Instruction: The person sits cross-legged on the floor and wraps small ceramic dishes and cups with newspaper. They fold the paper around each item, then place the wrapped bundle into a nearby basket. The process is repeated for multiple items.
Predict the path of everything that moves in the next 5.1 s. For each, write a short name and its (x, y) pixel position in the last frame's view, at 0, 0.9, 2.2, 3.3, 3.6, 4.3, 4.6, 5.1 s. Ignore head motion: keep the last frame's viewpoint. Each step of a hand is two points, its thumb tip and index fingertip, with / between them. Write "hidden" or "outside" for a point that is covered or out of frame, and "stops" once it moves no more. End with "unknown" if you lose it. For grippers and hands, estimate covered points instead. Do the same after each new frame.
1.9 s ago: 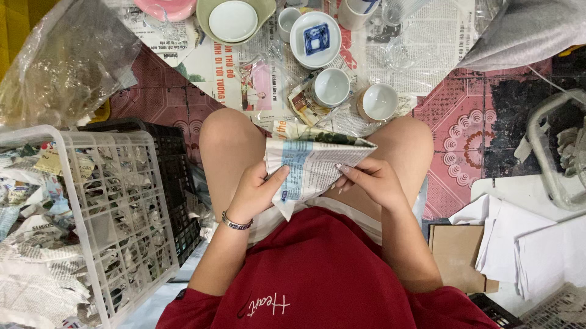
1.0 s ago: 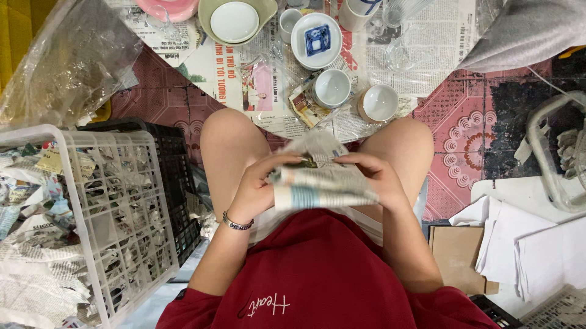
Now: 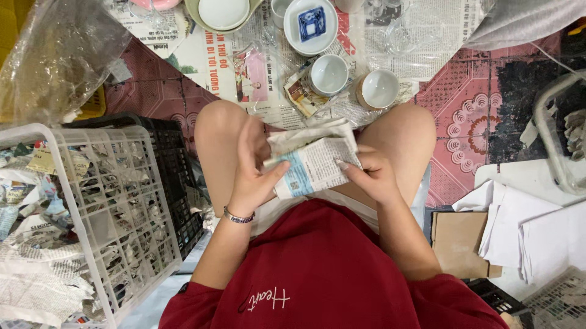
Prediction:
folded newspaper sheet with blue patch: (311, 163) (302, 186) (311, 180) (336, 24) (340, 27) outside outside outside
left hand: (287, 164)/(253, 123) (302, 173)/(298, 152) (291, 166)/(300, 150) (307, 29)/(301, 31) (311, 18)/(309, 21) (302, 16)/(308, 15) (324, 28)/(326, 26) (338, 41)/(337, 38)
right hand: (342, 167)/(346, 174) (325, 179)/(336, 129) (329, 175)/(320, 171) (359, 39)/(361, 29) (348, 50)/(360, 54) (463, 12)/(473, 12) (430, 4)/outside (387, 9)/outside

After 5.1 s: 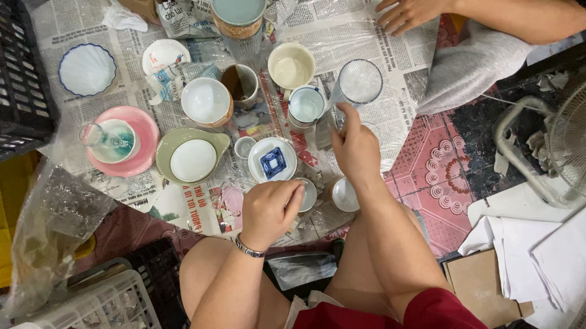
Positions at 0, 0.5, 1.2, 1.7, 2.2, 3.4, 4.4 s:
folded newspaper sheet with blue patch: (327, 130) (342, 154) (368, 100) (393, 50) stops
crumpled newspaper with blue lettering: hidden hidden outside (258, 45) (270, 167) (277, 169) (311, 167)
left hand: (301, 187)/(299, 185) (298, 186)/(296, 184) (265, 143)/(264, 142) (243, 142)/(232, 117) (250, 194)/(257, 144) (253, 182)/(264, 143) (286, 168)/(303, 162)
right hand: (333, 130)/(342, 106) (338, 149)/(341, 134) outside unknown

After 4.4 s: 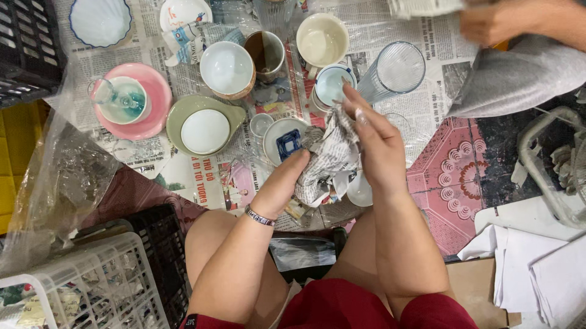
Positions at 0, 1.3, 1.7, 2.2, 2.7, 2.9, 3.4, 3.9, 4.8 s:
crumpled newspaper with blue lettering: (328, 155) (294, 141) (270, 155) (270, 173) (295, 182) (301, 181) (273, 170) (263, 175) (268, 185)
left hand: (300, 152)/(318, 148) (276, 141)/(287, 125) (259, 140)/(298, 134) (252, 150)/(283, 134) (273, 153)/(302, 143) (274, 154)/(302, 144) (253, 159)/(274, 142) (269, 148)/(292, 137) (262, 153)/(286, 139)
right hand: (358, 123)/(348, 111) (313, 176)/(324, 167) (281, 263)/(280, 228) (323, 177)/(322, 153) (309, 172)/(323, 162) (317, 168)/(326, 161) (305, 169)/(313, 147) (336, 153)/(333, 153) (334, 161)/(336, 153)

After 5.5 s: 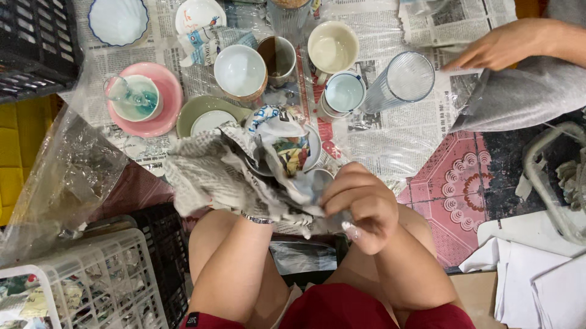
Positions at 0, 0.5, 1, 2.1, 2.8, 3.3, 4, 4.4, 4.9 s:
crumpled newspaper with blue lettering: (252, 178) (288, 183) (244, 172) (280, 184) (285, 130) (279, 137) (289, 142) (283, 134) (287, 134)
small tan ceramic cup with white interior: (291, 151) (276, 152) (263, 153) (298, 168) (282, 162) (292, 153) (338, 143) (391, 148) (395, 121)
left hand: (265, 142)/(290, 131) (263, 146)/(286, 132) (235, 148)/(258, 133) (229, 137)/(251, 119) (241, 149)/(265, 134) (249, 141)/(271, 136) (265, 141)/(279, 130) (245, 137)/(259, 123) (245, 143)/(263, 132)
right hand: (347, 223)/(351, 213) (319, 184)/(323, 161) (344, 150)/(342, 141) (347, 163)/(342, 143) (311, 186)/(299, 169) (312, 181)/(303, 170) (355, 142)/(347, 141) (394, 143)/(393, 145) (376, 123)/(385, 131)

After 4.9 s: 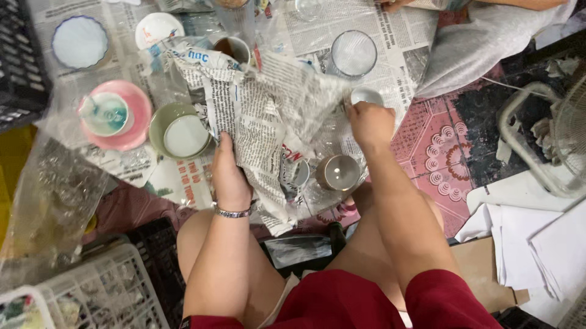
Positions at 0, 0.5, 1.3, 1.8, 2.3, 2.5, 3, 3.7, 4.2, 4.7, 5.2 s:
crumpled newspaper with blue lettering: (261, 123) (267, 178) (287, 226) (278, 205) (277, 213) (258, 216) (300, 213) (283, 247) (283, 243) (294, 229) (307, 235)
small tan ceramic cup with white interior: (365, 101) (361, 114) stops
left hand: (221, 136)/(238, 124) (233, 202)/(247, 182) (222, 234)/(256, 198) (242, 230)/(274, 203) (240, 235)/(265, 210) (249, 231)/(268, 208) (260, 236)/(253, 214) (265, 229)/(287, 215) (271, 224)/(290, 216) (247, 229)/(273, 215) (287, 245)/(281, 226)
right hand: (348, 106)/(358, 113) (338, 195)/(338, 173) (315, 219)/(313, 204) (315, 212)/(309, 201) (304, 221)/(289, 221) (303, 224)/(287, 221) (350, 212)/(341, 202) (299, 261)/(297, 250) (297, 241)/(300, 232) (318, 214)/(319, 205) (320, 216)/(317, 205)

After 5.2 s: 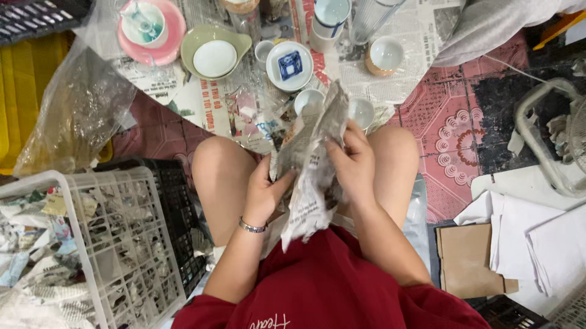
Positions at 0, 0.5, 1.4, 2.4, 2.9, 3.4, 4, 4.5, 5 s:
crumpled newspaper with blue lettering: (311, 164) (294, 193) (305, 164) (306, 165) (297, 162) (299, 175) (290, 164) (294, 172) (288, 174)
left hand: (290, 173)/(286, 156) (254, 164)/(272, 157) (268, 164)/(268, 151) (287, 169)/(289, 154) (297, 172)/(289, 157) (263, 186)/(262, 170) (260, 166)/(253, 156) (268, 168)/(264, 149) (252, 167)/(252, 156)
right hand: (327, 144)/(326, 133) (330, 162)/(335, 124) (348, 152)/(349, 141) (320, 151)/(328, 126) (307, 159)/(321, 128) (312, 150)/(296, 140) (328, 164)/(318, 150) (330, 163)/(323, 150) (337, 161)/(332, 152)

